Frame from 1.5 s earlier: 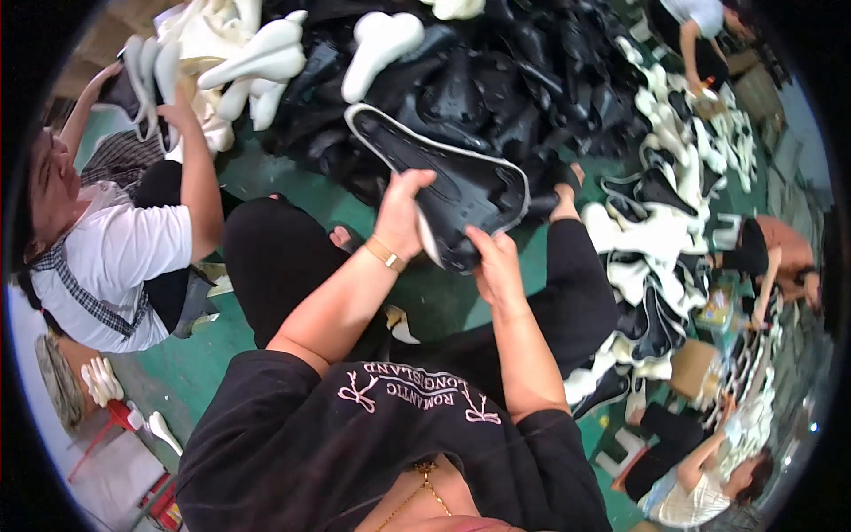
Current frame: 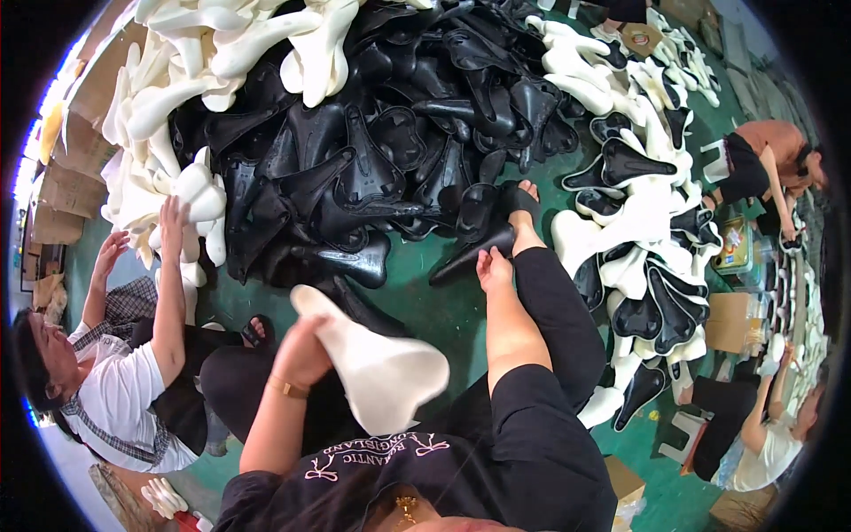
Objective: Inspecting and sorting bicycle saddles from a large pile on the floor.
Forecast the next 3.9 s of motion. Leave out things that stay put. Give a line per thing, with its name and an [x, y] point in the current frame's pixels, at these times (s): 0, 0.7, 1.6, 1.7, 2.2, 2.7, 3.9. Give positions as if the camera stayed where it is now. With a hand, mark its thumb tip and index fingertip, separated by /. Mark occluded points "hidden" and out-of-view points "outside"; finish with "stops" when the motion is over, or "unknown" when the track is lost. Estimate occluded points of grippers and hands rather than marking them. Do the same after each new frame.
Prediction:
white foam saddle pad: [379, 366] [359, 315] [349, 355] [341, 358] [342, 367] [336, 352] hidden
black plastic saddle shell: [476, 253] [446, 222] [352, 338] [350, 343] [354, 345] [360, 335] hidden
left hand: [316, 316]/[337, 310] [296, 273]/[336, 273] [302, 281]/[329, 272] [322, 295]/[324, 276] [333, 307]/[333, 284] [321, 290]/[334, 267] [319, 202]/[327, 196]
right hand: [489, 247]/[483, 251] [500, 234]/[491, 225] [404, 325]/[393, 307] [404, 326]/[391, 311] [400, 325]/[390, 309] [417, 330]/[406, 315] [336, 86]/[361, 63]

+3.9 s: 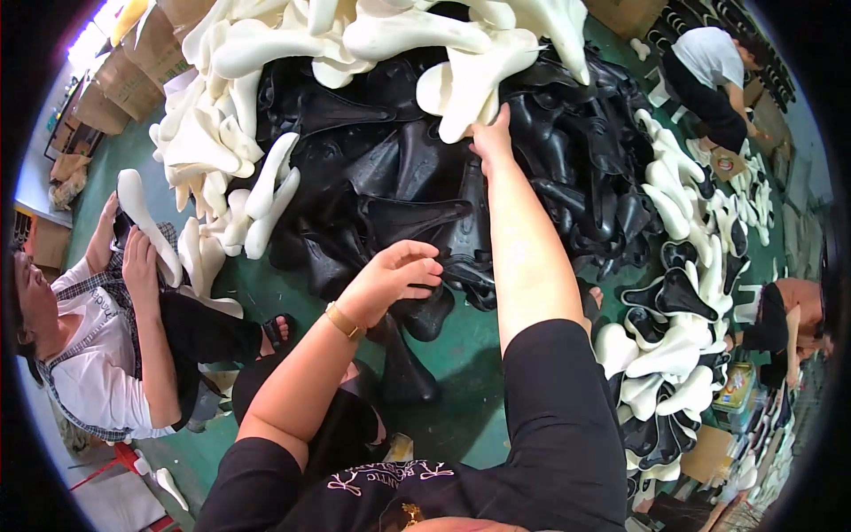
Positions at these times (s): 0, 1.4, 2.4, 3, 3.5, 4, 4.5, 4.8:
white foam saddle pad: [468, 86] [418, 338] [404, 406] [447, 369] [450, 376] [400, 416] [460, 435] [703, 384]
black plastic saddle shell: hidden [563, 279] [444, 379] [437, 395] [433, 397] [433, 381] [484, 406] [723, 379]
left hand: [417, 264]/[423, 256] [391, 295]/[412, 300] [365, 328]/[418, 318] [400, 366]/[410, 340] [413, 379]/[410, 354] [406, 368]/[410, 340] [391, 335]/[389, 312] [469, 303]/[455, 275]
right hand: [456, 124]/[485, 109] [539, 306]/[540, 304] [426, 452]/[429, 427] [389, 450]/[399, 422] [391, 466]/[401, 430] [447, 418]/[450, 388] [511, 429]/[503, 414] [699, 375]/[690, 361]

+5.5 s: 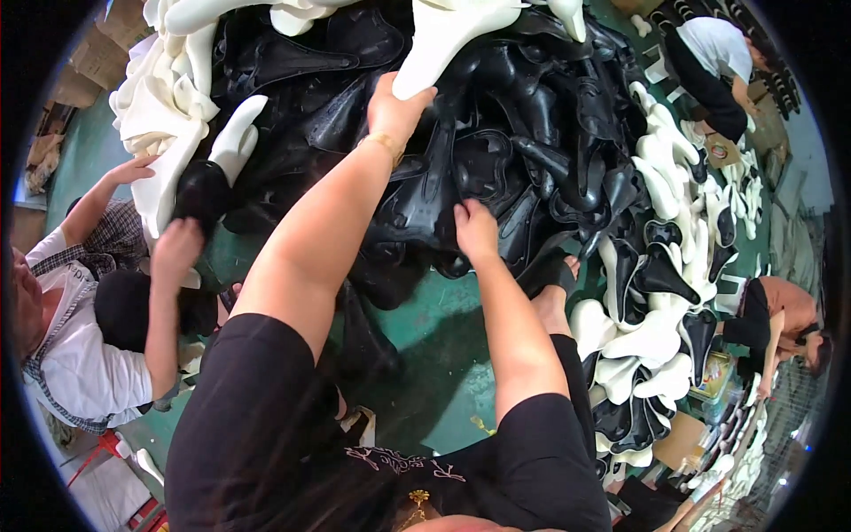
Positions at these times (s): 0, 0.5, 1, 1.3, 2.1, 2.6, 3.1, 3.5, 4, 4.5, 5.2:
white foam saddle pad: [445, 33] [162, 181] [282, 411] [336, 468] [323, 523] [327, 526] [333, 511] [353, 525] [655, 375] hidden hidden
black plastic saddle shell: [425, 193] [545, 295] [535, 354] [475, 400] [410, 413] [396, 408] [405, 387] [422, 411] [674, 376] hidden hidden
white foam saddle pad: hidden hidden hidden [368, 155] [368, 155] [368, 155] [368, 155] [368, 155] [368, 155] [368, 155] [375, 317]
white foam saddle pad: hidden hidden [386, 195] [453, 120] [453, 120] [453, 120] [453, 120] [453, 120] [453, 120] [453, 120] [398, 220]
white foam saddle pad: hidden hidden hidden [415, 215] [385, 225] stops
left hand: [436, 95]/[404, 80] [220, 153]/[234, 137] [240, 250]/[269, 228] [327, 272]/[368, 265] [377, 339]/[414, 330] [395, 371]/[396, 331] [373, 334]/[384, 317] [378, 326]/[376, 292] [418, 322]/[414, 296] [403, 314]/[407, 300] [378, 295]/[373, 267]
right hand: [460, 209]/[467, 206] [592, 321]/[589, 315] [571, 389]/[562, 383] [531, 424]/[526, 407] [473, 424]/[475, 413] [455, 408]/[458, 400] [434, 433]/[471, 378] [446, 443]/[477, 397] [666, 402]/[653, 384] [460, 156]/[456, 162] [463, 268]/[468, 258]

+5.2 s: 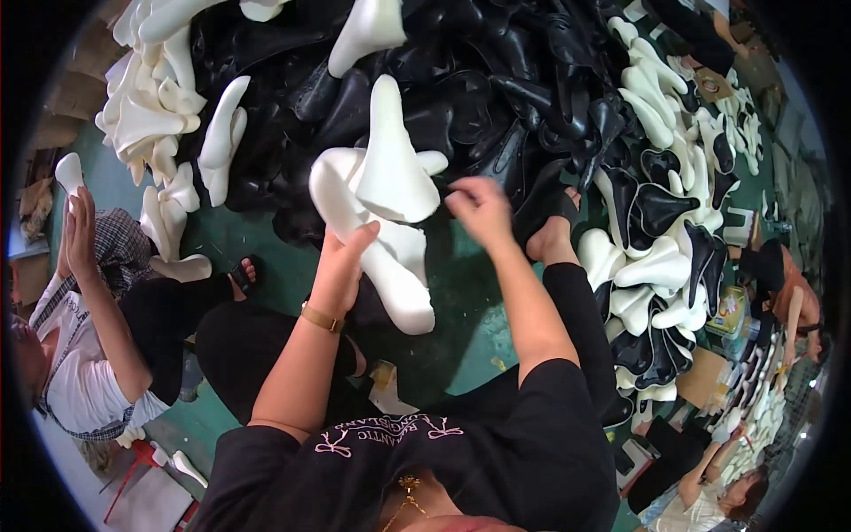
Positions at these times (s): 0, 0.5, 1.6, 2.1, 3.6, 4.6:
white foam saddle pad: [379, 253] [396, 260] [385, 356] [376, 370] hidden hidden
black plastic saddle shell: hidden [523, 190] [418, 340] [410, 340] hidden hidden
white foam saddle pad: [392, 162] [447, 341] stops
white foam saddle pad: [372, 168] [372, 168] [372, 168] [372, 168] [348, 221] [389, 247]
left hand: [380, 231]/[374, 208] [368, 216]/[377, 198] [376, 263]/[420, 262] [408, 307]/[408, 274] [395, 246]/[407, 217] [277, 216]/[313, 194]
right hand: [464, 204]/[468, 194] [557, 206]/[565, 189] [481, 347]/[480, 334] [468, 334]/[469, 323] [498, 208]/[497, 200] [589, 299]/[604, 268]

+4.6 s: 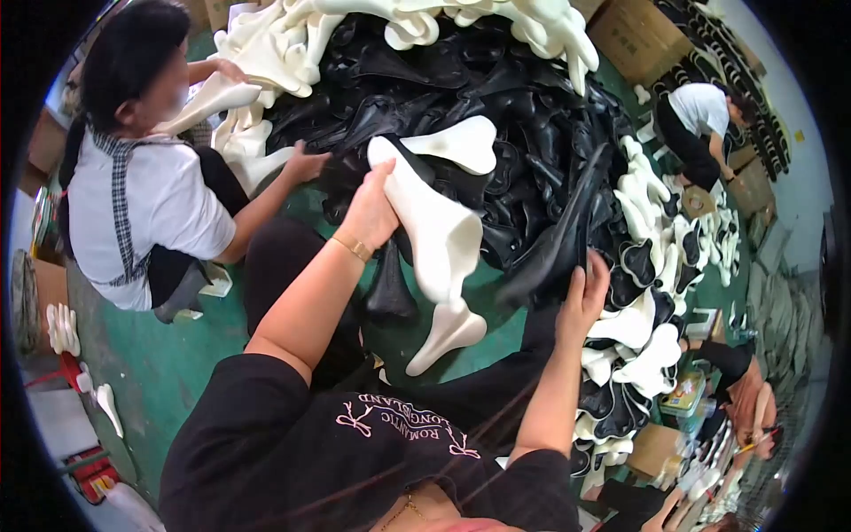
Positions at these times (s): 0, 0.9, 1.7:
white foam saddle pad: [432, 229] [402, 305] [401, 308]
black plastic saddle shell: [558, 242] [440, 284] [442, 287]
left hand: [388, 162]/[410, 163] [434, 212]/[457, 224] [445, 254]/[448, 249]
right hand: [572, 268]/[581, 251] [488, 285]/[490, 272] [484, 275]/[486, 267]

